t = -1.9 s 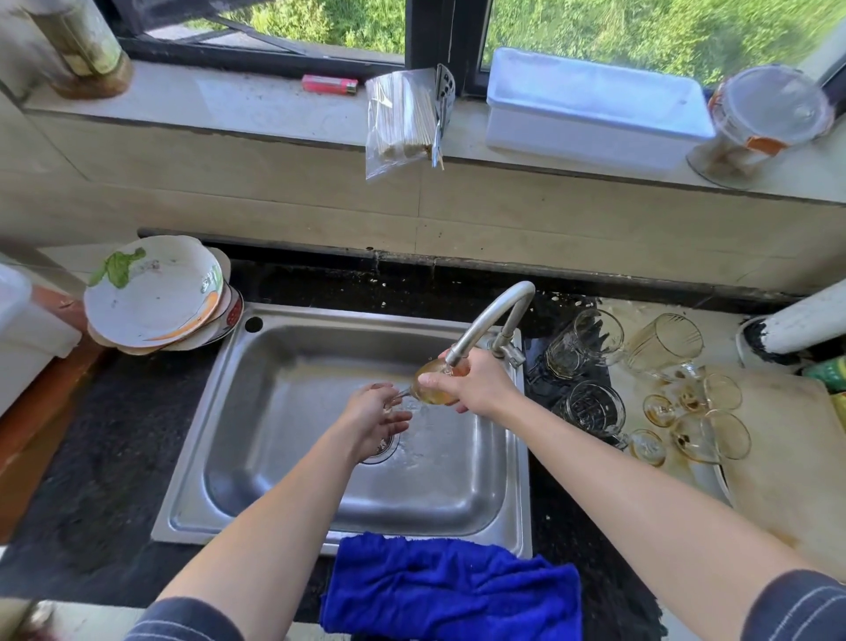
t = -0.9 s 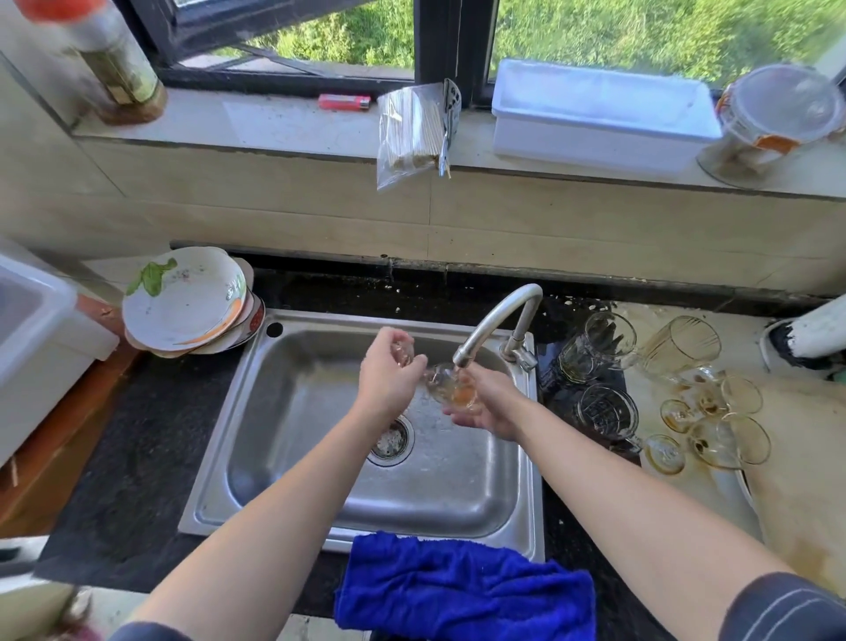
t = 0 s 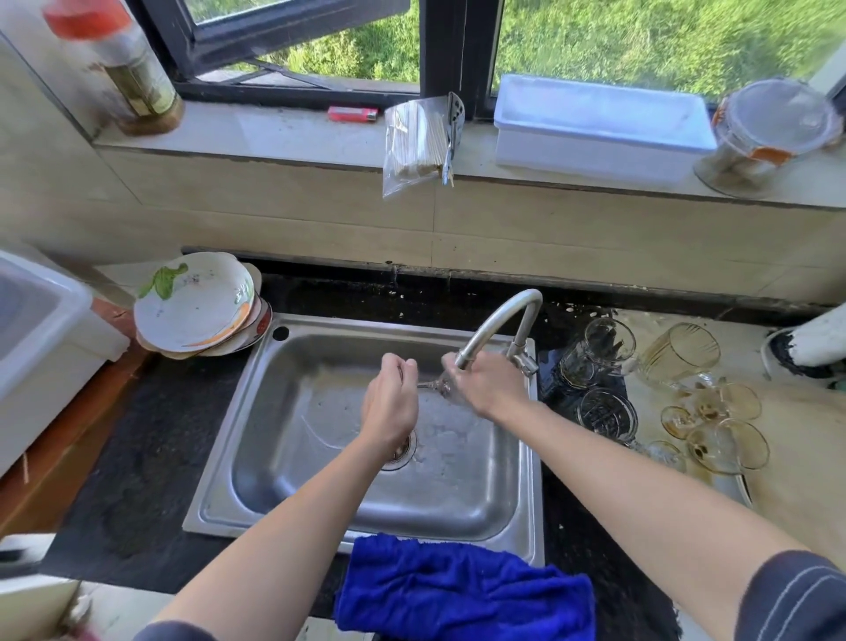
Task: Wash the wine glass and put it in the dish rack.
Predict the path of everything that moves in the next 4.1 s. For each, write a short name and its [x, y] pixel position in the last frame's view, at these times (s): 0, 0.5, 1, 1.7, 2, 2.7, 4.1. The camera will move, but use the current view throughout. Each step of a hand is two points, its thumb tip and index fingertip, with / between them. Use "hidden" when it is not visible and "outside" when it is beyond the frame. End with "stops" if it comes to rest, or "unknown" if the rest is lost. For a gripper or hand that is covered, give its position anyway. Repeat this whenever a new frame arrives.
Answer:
left hand: [405, 358]/[403, 378] [396, 397]/[399, 398] [410, 394]/[411, 396] [397, 410]/[403, 423] [414, 407]/[419, 408] [402, 382]/[407, 398] [410, 397]/[415, 407]
right hand: [450, 357]/[461, 387] [426, 371]/[438, 378] [438, 362]/[449, 368] [431, 370]/[446, 377] [444, 375]/[456, 392] [429, 415]/[423, 395] [422, 407]/[426, 406]

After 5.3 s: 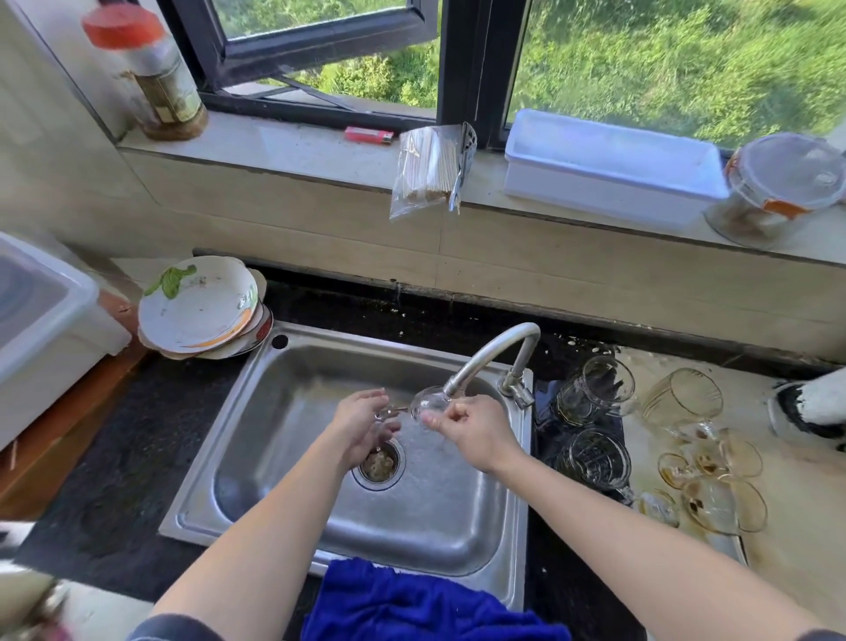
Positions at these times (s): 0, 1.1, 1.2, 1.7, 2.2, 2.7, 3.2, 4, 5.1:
clear stemmed wine glass: [423, 407] [425, 426] [409, 422] [444, 418] [479, 423] [469, 424] [445, 415] [443, 430] [487, 462]
left hand: [387, 404]/[390, 401] [401, 409]/[390, 403] [391, 403]/[379, 402] [418, 427]/[416, 426] [436, 398]/[434, 401] [457, 407]/[464, 405] [408, 434]/[409, 429] [388, 409]/[395, 418] [464, 411]/[464, 407]
right hand: [421, 417]/[439, 436] [435, 393]/[430, 424] [417, 403]/[419, 425] [425, 435]/[437, 404] [494, 398]/[489, 412] [483, 411]/[465, 431] [446, 393]/[453, 384] [440, 397]/[445, 422] [491, 441]/[480, 475]

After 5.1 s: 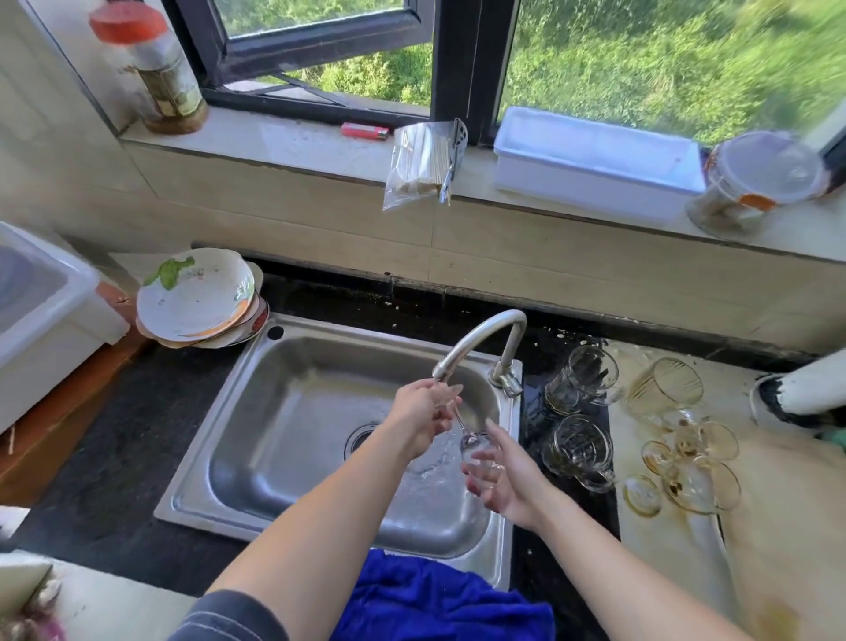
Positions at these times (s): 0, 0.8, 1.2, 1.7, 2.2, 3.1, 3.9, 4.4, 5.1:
clear stemmed wine glass: [475, 445] [434, 409] [506, 438] outside hidden hidden hidden hidden hidden
left hand: [453, 396]/[453, 392] [362, 402]/[368, 405] [387, 434]/[391, 437] outside outside unknown
right hand: [479, 425]/[468, 459] [428, 397]/[434, 415] [483, 432]/[486, 458] outside unknown

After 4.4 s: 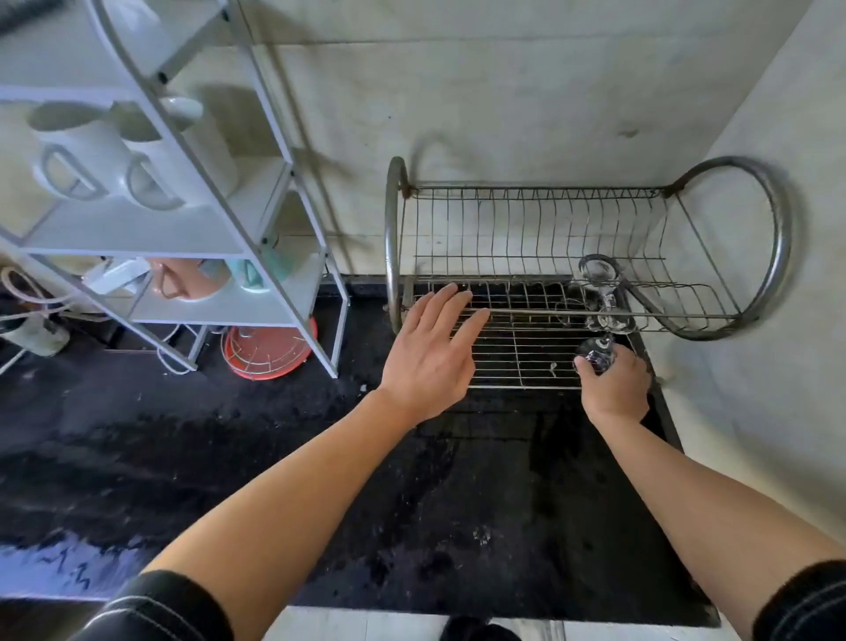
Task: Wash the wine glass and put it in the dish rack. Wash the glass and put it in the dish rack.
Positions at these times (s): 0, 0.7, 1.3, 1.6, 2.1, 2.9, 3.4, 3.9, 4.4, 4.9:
left hand: [462, 348]/[474, 314] outside outside outside outside outside outside outside outside outside
right hand: [577, 358]/[608, 356] [42, 565]/[61, 547] outside outside outside outside outside outside outside outside

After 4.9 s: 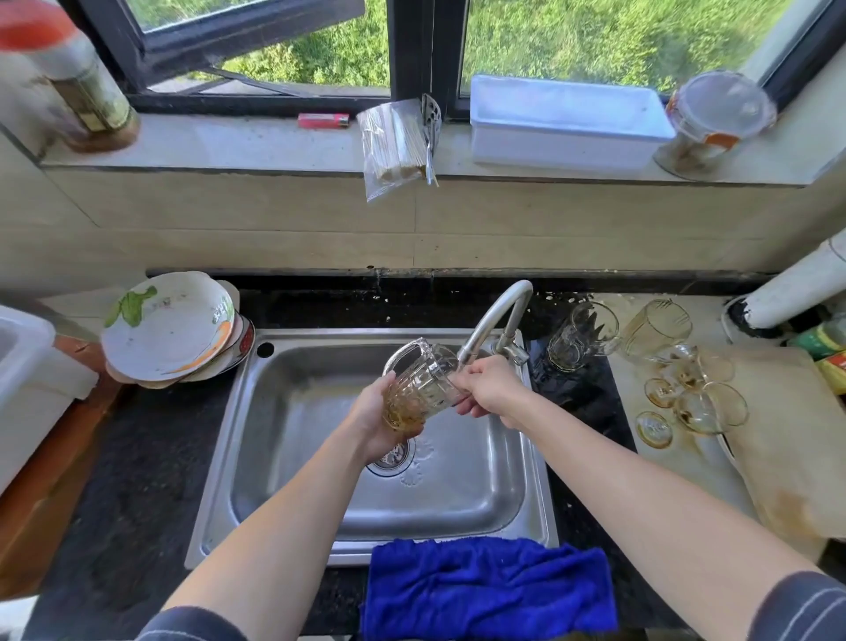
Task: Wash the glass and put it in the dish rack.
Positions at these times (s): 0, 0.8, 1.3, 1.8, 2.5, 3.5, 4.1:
dimpled glass mug with handle: [422, 389] [434, 393] [435, 399] [432, 396] [430, 389] [427, 373] [432, 379]
left hand: [398, 377]/[420, 389] [406, 379]/[434, 409] [412, 378]/[439, 396] [416, 378]/[429, 383] [408, 366]/[416, 381] [409, 350]/[416, 361] [407, 365]/[424, 367]
right hand: [451, 380]/[454, 385] [456, 376]/[464, 392] [458, 384]/[459, 382] [463, 398]/[453, 402] [443, 366]/[439, 376] [461, 397]/[441, 390] [443, 397]/[456, 412]

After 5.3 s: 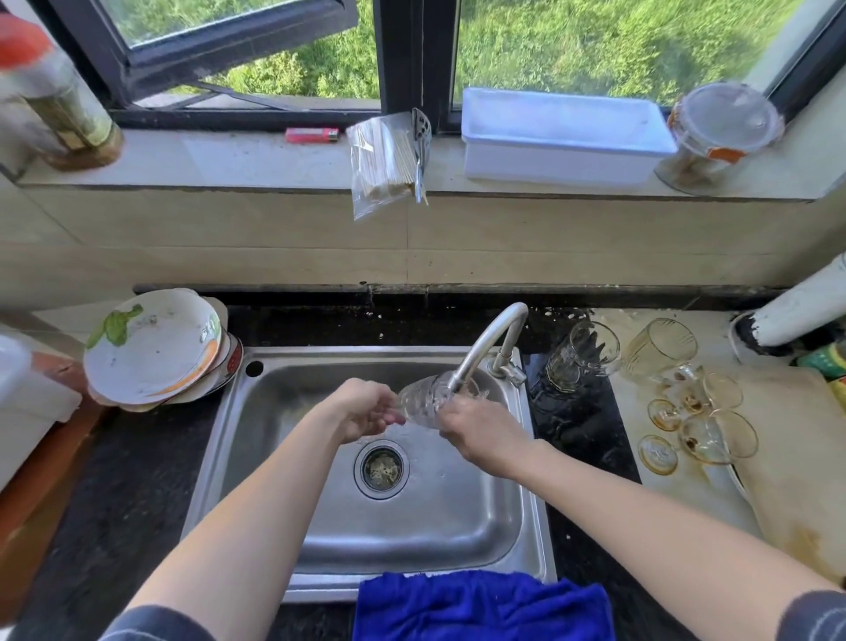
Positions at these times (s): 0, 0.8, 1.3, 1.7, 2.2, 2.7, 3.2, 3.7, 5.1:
dimpled glass mug with handle: [430, 400] [402, 414] [416, 410] [401, 422] [413, 422] [403, 419] [444, 433] [458, 420] [420, 427]
left hand: [389, 403]/[400, 406] [390, 387]/[400, 404] [395, 384]/[406, 400] [388, 405]/[396, 417] [393, 395]/[401, 416] [378, 422]/[406, 435] [415, 379]/[436, 402] [434, 379]/[447, 394] [398, 413]/[407, 431]
right hand: [443, 431]/[445, 421] [453, 446]/[425, 435] [413, 443]/[409, 438] [448, 452]/[426, 436] [424, 455]/[423, 448] [440, 420]/[444, 413] [467, 406]/[450, 424] [478, 396]/[468, 419] [452, 399]/[447, 389]

